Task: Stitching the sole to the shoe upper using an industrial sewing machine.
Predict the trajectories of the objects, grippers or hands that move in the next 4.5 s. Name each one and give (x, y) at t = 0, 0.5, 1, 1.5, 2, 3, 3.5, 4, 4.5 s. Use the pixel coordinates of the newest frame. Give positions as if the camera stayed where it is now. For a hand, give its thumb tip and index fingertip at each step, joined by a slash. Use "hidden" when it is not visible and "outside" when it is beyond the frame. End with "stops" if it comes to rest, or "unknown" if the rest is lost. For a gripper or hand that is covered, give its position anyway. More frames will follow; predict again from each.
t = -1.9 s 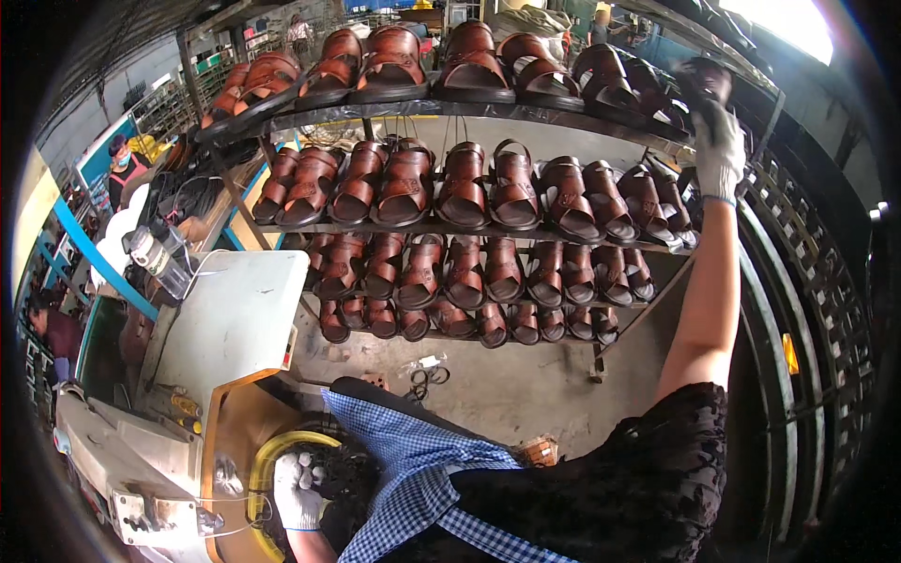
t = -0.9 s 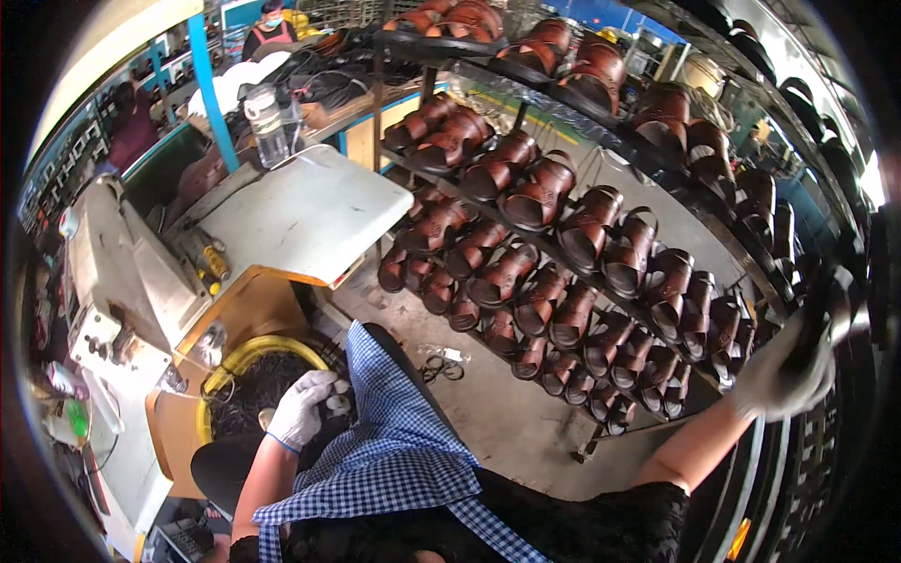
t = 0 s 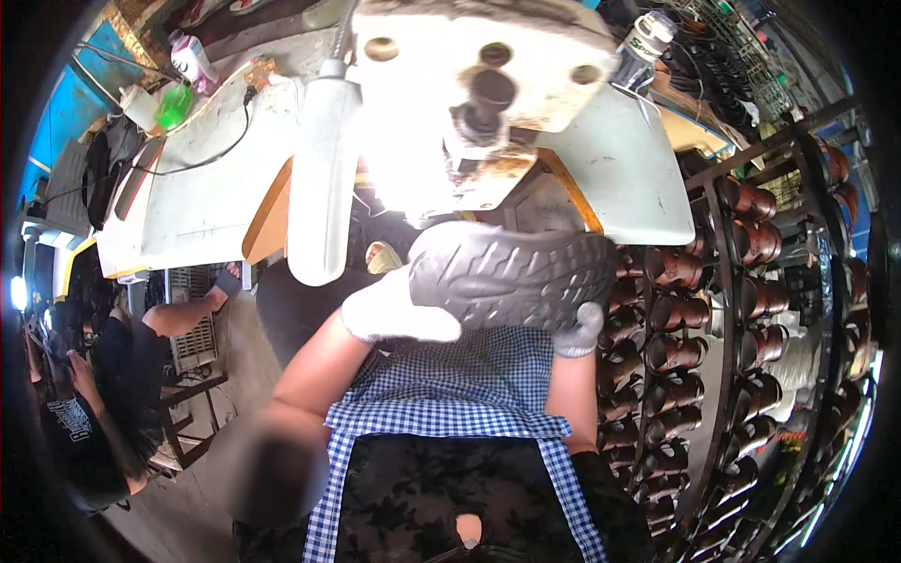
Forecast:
brown leather sandal with black sole: (510, 274) (491, 278) (390, 274) (383, 288) (435, 278) (470, 272) (445, 273) (395, 265) (439, 244)
left hand: (455, 331)/(483, 246) (399, 288)/(435, 231) (271, 275)/(292, 233) (263, 312)/(295, 248) (387, 264)/(385, 237) (381, 255)/(384, 219) (308, 249)/(327, 225) (248, 258)/(271, 236) (435, 272)/(423, 217)
right hand: (576, 314)/(579, 252) (557, 316)/(582, 242) (402, 321)/(392, 285) (431, 324)/(395, 277) (439, 292)/(463, 254) (535, 214)/(519, 179) (492, 305)/(496, 243) (382, 298)/(384, 248) (447, 283)/(445, 227)

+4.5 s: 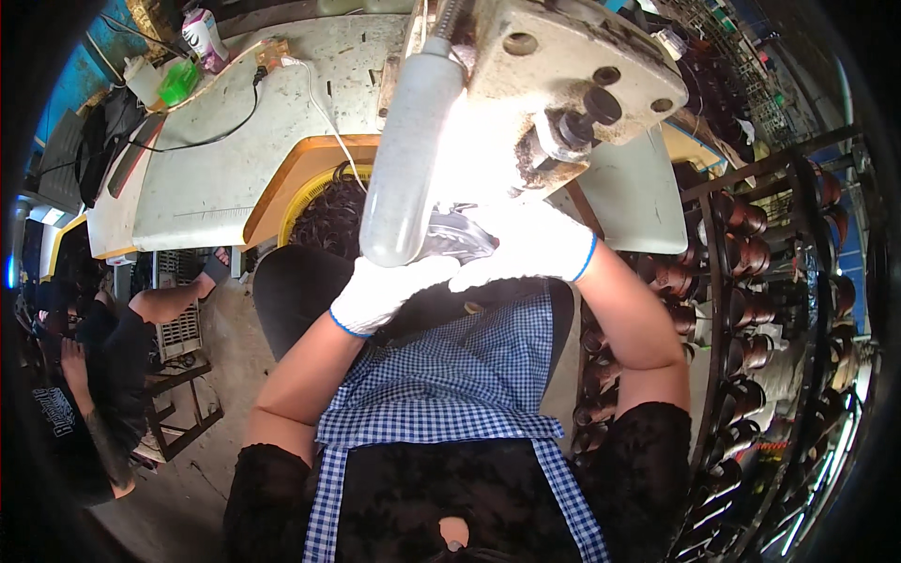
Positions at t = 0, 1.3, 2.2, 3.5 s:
brown leather sandal with black sole: (453, 239) hidden outside hidden
brown leather sandal with black sole: hidden outside (678, 562) (517, 259)
left hand: (450, 267)/(437, 211) (513, 290)/(514, 281) (521, 312)/(525, 307) (475, 311)/(504, 228)

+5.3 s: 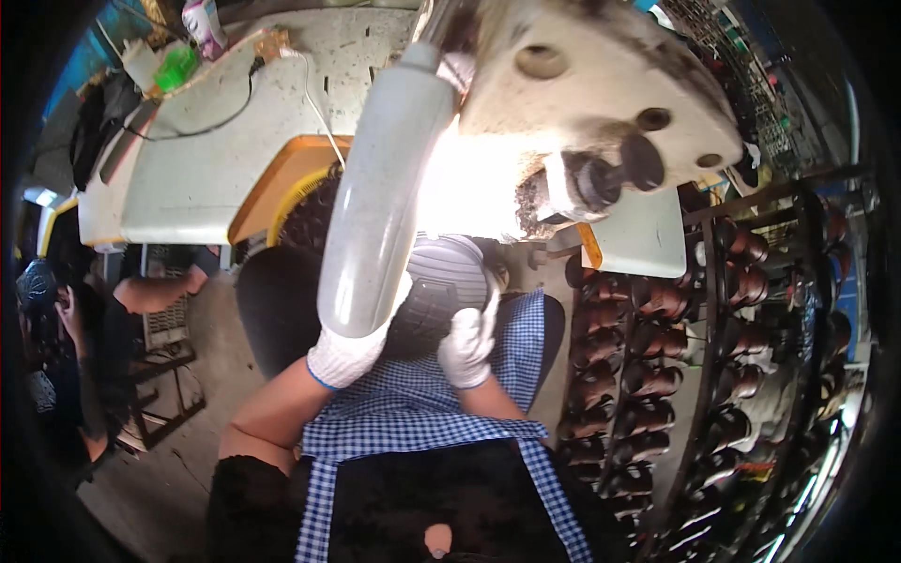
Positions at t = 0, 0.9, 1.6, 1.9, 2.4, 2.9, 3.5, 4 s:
brown leather sandal with black sole: (436, 293) (471, 289) (432, 293) (394, 274) (448, 250) (498, 281) (697, 487) outside
left hand: (391, 280)/(393, 246) (404, 271)/(405, 237) (288, 239)/(314, 226) (235, 249)/(260, 231) (437, 289)/(428, 225) (393, 267)/(416, 238) (456, 289)/(458, 285) (500, 297)/(503, 289)
right hand: (460, 309)/(476, 263) (527, 269)/(515, 216) (483, 295)/(474, 255) (381, 312)/(386, 253) (450, 297)/(445, 235) (593, 312)/(609, 280) (686, 527)/(702, 534) outside

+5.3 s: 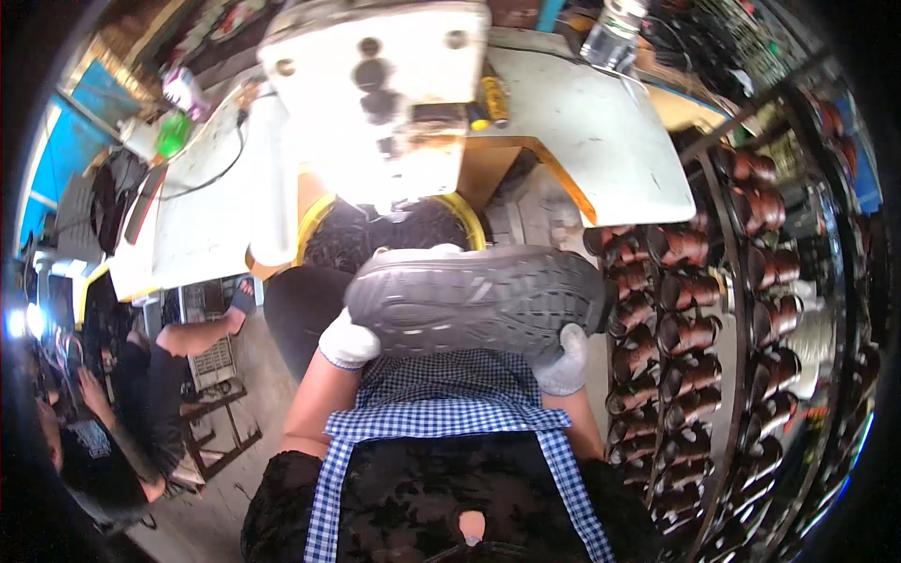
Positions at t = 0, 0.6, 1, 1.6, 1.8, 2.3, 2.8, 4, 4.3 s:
brown leather sandal with black sole: (476, 300) (492, 271) (401, 271) (372, 279) (387, 281) (420, 276) (411, 252) (371, 258) (402, 247)
left hand: (416, 316)/(427, 249) (385, 305)/(428, 245) (304, 304)/(329, 249) (316, 265)/(354, 239) (358, 255)/(374, 233) (383, 264)/(387, 237) (389, 253)/(367, 214) (249, 262)/(268, 248) (372, 279)/(363, 228)
right hand: (569, 328)/(548, 288) (572, 307)/(573, 251) (466, 303)/(480, 243) (399, 304)/(371, 255) (395, 287)/(379, 256) (435, 279)/(453, 226) (450, 231)/(453, 189) (374, 307)/(378, 244) (421, 280)/(428, 232)

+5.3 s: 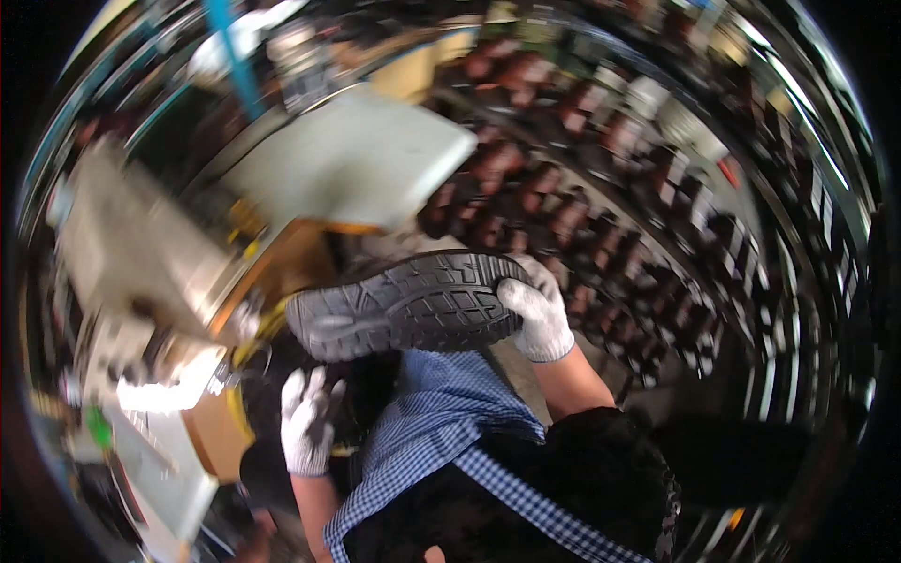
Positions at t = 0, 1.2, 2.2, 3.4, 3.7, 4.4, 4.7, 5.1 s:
brown leather sandal with black sole: (408, 303) (762, 293) stops
brown leather sandal with black sole: hidden (823, 408) (690, 370) (283, 387) (272, 390) (249, 402) (246, 408) (324, 373)
left hand: (303, 404)/(301, 377) (365, 365)/(362, 349) (380, 382)/(380, 362) (291, 399)/(263, 376) (283, 395)/(256, 374) (267, 411)/(248, 390) (253, 421)/(235, 391) (297, 417)/(275, 386)
right hand: (506, 290)/(492, 266) (745, 315)/(757, 305) (741, 381)/(748, 349) (316, 382)/(292, 342) (309, 385)/(288, 342) (285, 391)/(258, 332) (280, 395)/(263, 336) (429, 341)/(406, 300)

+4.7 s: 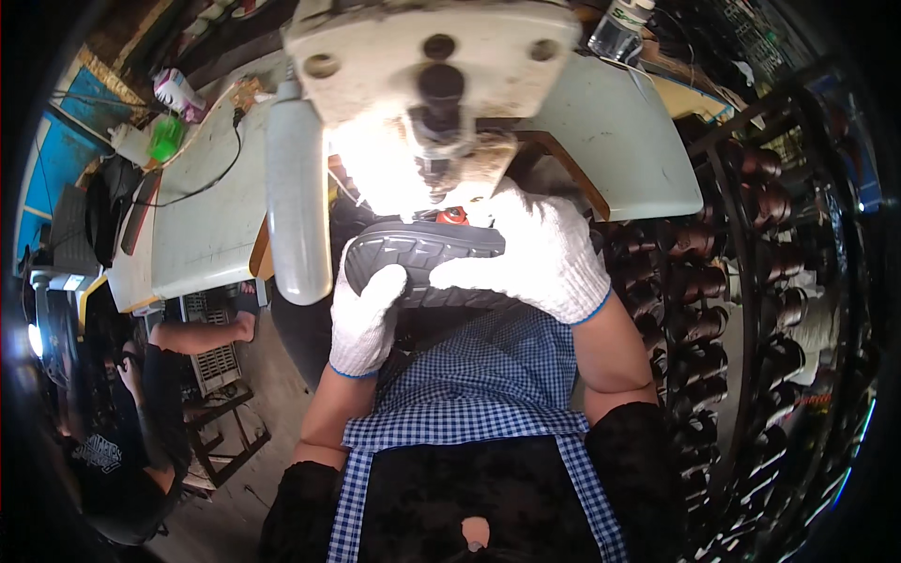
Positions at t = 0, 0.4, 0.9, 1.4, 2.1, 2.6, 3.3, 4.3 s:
brown leather sandal with black sole: (429, 263) (526, 295) (797, 447) hidden hidden hidden hidden hidden
brown leather sandal with black sole: (758, 455) (758, 455) (758, 455) (758, 455) (762, 453) (786, 493) (772, 455) (784, 472)
brown leather sandal with black sole: (753, 484) (753, 484) (753, 484) (753, 484) (753, 484) (753, 484) (753, 484) (570, 321)
left hand: (395, 271)/(383, 222) (440, 302)/(431, 253) (505, 238)/(519, 228) (566, 273)/(566, 257) (527, 277)/(533, 265) (541, 307)/(548, 291) (544, 329)/(549, 321) (447, 287)/(489, 261)
right hand: (448, 271)/(480, 207) (592, 336)/(598, 287) (727, 540)/(753, 507) outside (719, 463)/(748, 466) (749, 487)/(763, 495) (739, 459)/(756, 461) (649, 342)/(651, 300)

